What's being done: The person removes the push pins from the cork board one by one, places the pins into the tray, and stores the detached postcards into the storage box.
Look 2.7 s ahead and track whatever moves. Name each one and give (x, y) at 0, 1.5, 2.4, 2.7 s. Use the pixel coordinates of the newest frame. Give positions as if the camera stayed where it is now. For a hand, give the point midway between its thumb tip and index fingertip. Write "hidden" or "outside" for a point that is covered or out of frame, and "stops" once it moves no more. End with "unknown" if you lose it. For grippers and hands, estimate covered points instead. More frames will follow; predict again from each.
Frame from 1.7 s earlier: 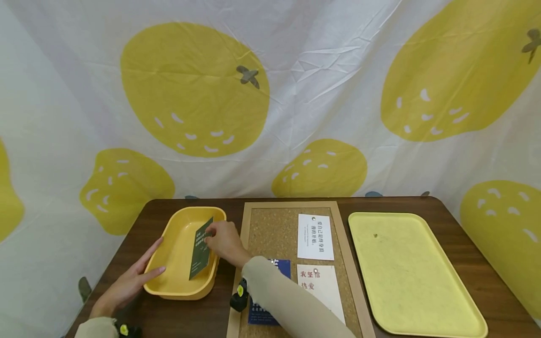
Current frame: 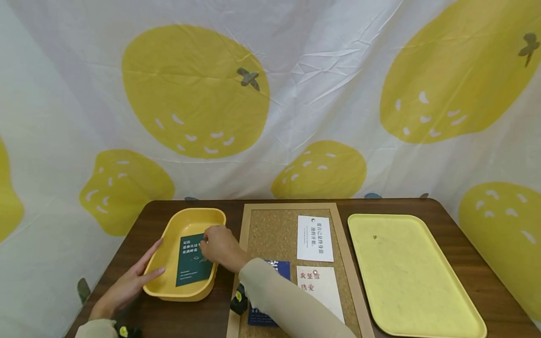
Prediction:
right hand: (209, 242) (226, 226) (257, 215) (267, 214)

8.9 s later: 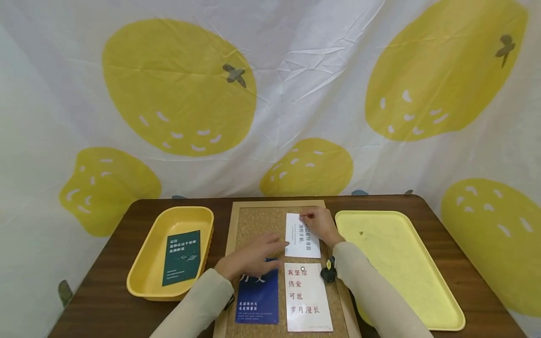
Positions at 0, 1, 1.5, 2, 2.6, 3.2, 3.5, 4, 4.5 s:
left hand: (288, 248) (299, 249) (299, 250) unknown

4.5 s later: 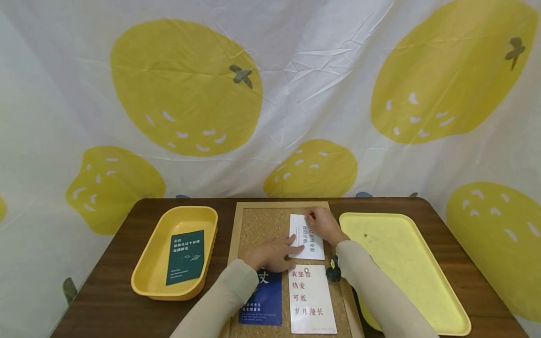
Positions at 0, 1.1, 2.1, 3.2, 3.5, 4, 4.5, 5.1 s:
small metal push pin: (306, 217) (307, 215) (322, 214) (363, 219) (370, 222) (374, 227) (373, 232) (372, 232)
right hand: (307, 215) (307, 213) (321, 213) (361, 216) (367, 218) (373, 223) stops

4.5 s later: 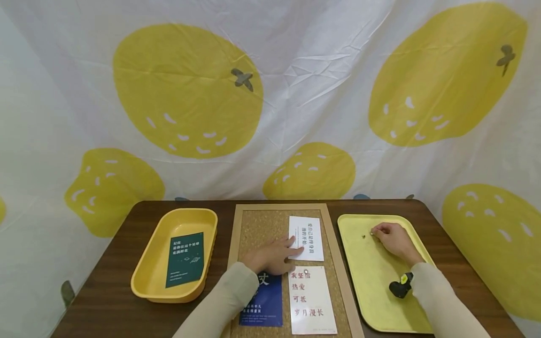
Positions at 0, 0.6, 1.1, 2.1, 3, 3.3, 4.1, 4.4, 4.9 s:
right hand: (369, 228) (368, 227) (368, 227) (367, 221) (332, 215) (325, 217) (316, 216) stops

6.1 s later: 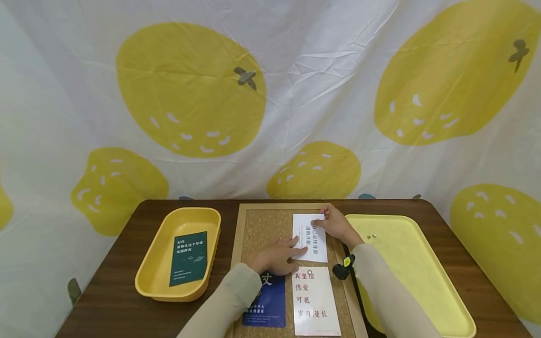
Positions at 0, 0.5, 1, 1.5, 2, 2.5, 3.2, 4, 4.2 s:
left hand: (305, 253) (305, 252) (306, 253) (305, 251) (306, 251) (307, 252) (302, 242) (276, 234) (268, 233)

